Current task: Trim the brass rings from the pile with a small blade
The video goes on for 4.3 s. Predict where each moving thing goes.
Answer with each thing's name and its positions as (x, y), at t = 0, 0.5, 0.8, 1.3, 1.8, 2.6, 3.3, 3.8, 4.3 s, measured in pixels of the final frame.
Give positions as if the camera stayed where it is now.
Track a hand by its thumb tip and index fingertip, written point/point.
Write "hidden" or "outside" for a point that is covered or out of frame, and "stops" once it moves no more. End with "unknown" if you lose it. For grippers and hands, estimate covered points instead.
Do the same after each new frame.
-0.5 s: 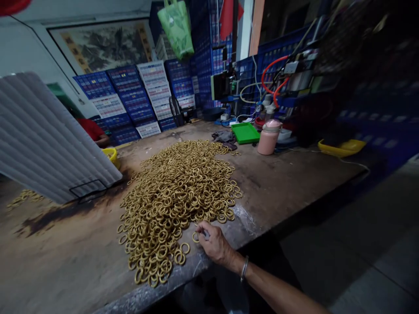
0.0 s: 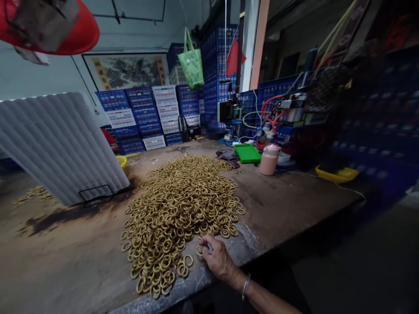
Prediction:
small dark blade: (209, 247) (211, 249) (213, 249) (221, 244) (224, 242) (221, 242) (219, 237) (218, 243) (216, 250)
right hand: (206, 248)/(201, 247) (205, 247)/(202, 247) (205, 249)/(203, 248) (209, 243)/(209, 241) (211, 239)/(212, 237) (210, 241)/(210, 239) (208, 243)/(208, 243) (208, 248)/(210, 255) (206, 255)/(209, 262)

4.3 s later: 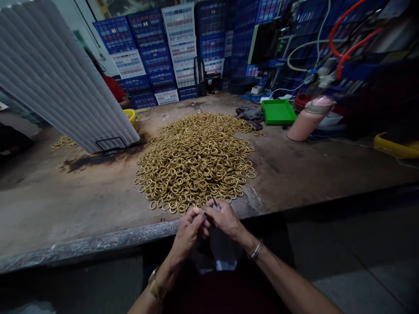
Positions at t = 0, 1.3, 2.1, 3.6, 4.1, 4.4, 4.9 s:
small dark blade: (215, 204) (211, 198) (213, 209) (207, 217) (209, 211) (213, 202) (212, 203)
brass ring: hidden hidden (200, 209) (199, 217) (206, 220) hidden hidden
left hand: (205, 213)/(206, 218) (199, 217)/(201, 218) (200, 209)/(201, 213) (201, 213)/(200, 221) (201, 222)/(202, 229) (194, 215)/(196, 219) (194, 212)/(196, 218)
right hand: (205, 207)/(208, 212) (211, 201)/(212, 198) (203, 208)/(203, 210) (210, 221)/(203, 220) (211, 215)/(206, 212) (212, 206)/(212, 200) (213, 205)/(213, 202)

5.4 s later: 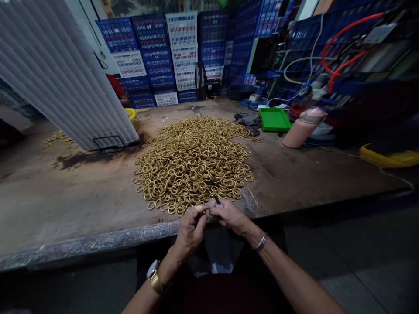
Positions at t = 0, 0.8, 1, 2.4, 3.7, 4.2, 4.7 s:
small dark blade: (218, 202) (219, 204) (217, 214) (219, 200) (221, 203) (212, 217) (229, 201)
left hand: (205, 217)/(208, 209) (207, 216)/(209, 225) (206, 215)/(208, 223) (206, 214)/(207, 222) (210, 213)/(211, 218) (209, 213)/(208, 220) (205, 214)/(208, 221)
right hand: (209, 211)/(213, 211) (210, 207)/(211, 215) (211, 213)/(211, 219) (219, 204)/(217, 200) (212, 205)/(213, 210) (216, 221)/(211, 220) (227, 203)/(228, 201)

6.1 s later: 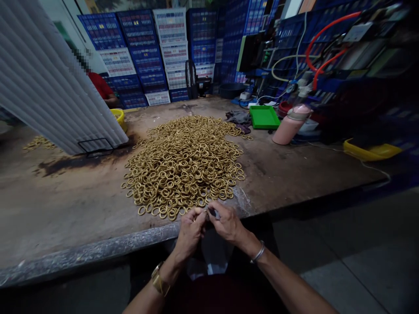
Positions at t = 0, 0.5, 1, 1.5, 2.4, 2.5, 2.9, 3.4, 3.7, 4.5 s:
small dark blade: (213, 212) (215, 204) (215, 206) (207, 218) (202, 200) (202, 198) (204, 197) (204, 207) (206, 206) (206, 201)
left hand: (207, 211)/(207, 219) (204, 213)/(207, 217) (200, 214)/(200, 221) (197, 214)/(198, 220) (187, 218)/(189, 221) (187, 220)/(188, 219) (187, 215)/(189, 221) (191, 205)/(192, 209) (193, 207)/(193, 211) (193, 210)/(195, 215)
right hand: (210, 213)/(208, 213) (205, 206)/(207, 213) (204, 208)/(205, 213) (203, 220)/(200, 222) (204, 202)/(204, 199) (204, 202)/(204, 199) (205, 200)/(202, 198) (199, 207)/(196, 205) (198, 204)/(196, 206) (195, 204)/(196, 208)

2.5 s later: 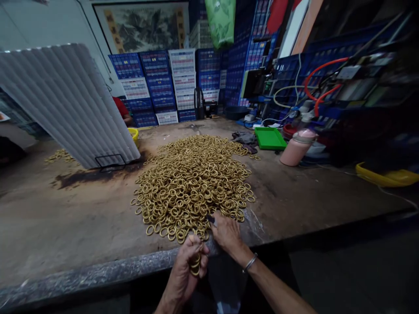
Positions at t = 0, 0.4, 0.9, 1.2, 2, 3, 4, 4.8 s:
small dark blade: (211, 219) (214, 219) (215, 229) (218, 230) (218, 223) (212, 237) (214, 226) (211, 236)
handful of brass rings: (195, 264) (194, 261) hidden hidden hidden hidden (196, 260) (199, 254)
left hand: (199, 244)/(199, 243) (198, 239)/(200, 245) (203, 227)/(203, 231) (204, 229)/(204, 234) (205, 232)/(206, 238) (204, 234)/(204, 239) (197, 236)/(200, 242) (200, 239)/(200, 239)
right hand: (213, 223)/(213, 221) (215, 221)/(213, 219) (210, 229)/(207, 227) (209, 227)/(207, 228) (206, 226)/(207, 231) (212, 238)/(208, 239) (204, 229)/(204, 238) (201, 233)/(201, 238)

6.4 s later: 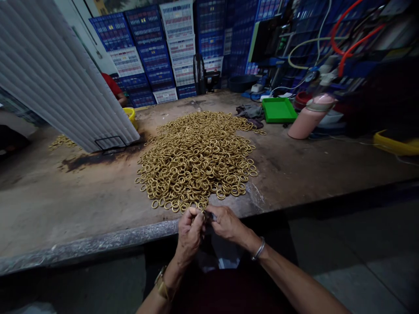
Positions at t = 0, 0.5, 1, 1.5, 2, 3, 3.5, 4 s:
small dark blade: (210, 216) (211, 203) (210, 198) (219, 202) (215, 203) (210, 216) (212, 205) (207, 201)
handful of brass rings: (194, 230) (187, 232) (187, 231) (198, 221) hidden hidden hidden (189, 234)
brass ring: hidden hidden hidden (203, 207) (203, 210) (203, 214) (210, 219) hidden
left hand: (203, 214)/(201, 220) (186, 212)/(189, 217) (187, 212)/(190, 217) (198, 204)/(200, 209) (203, 211)/(204, 216) (203, 212)/(204, 219) (206, 220)/(207, 227) (191, 214)/(194, 216)
right hand: (213, 219)/(206, 219) (209, 205)/(210, 202) (215, 203)/(212, 199) (212, 201)/(209, 201) (205, 204)/(207, 212) (213, 219)/(208, 222) (215, 212)/(210, 209) (206, 205)/(205, 197)

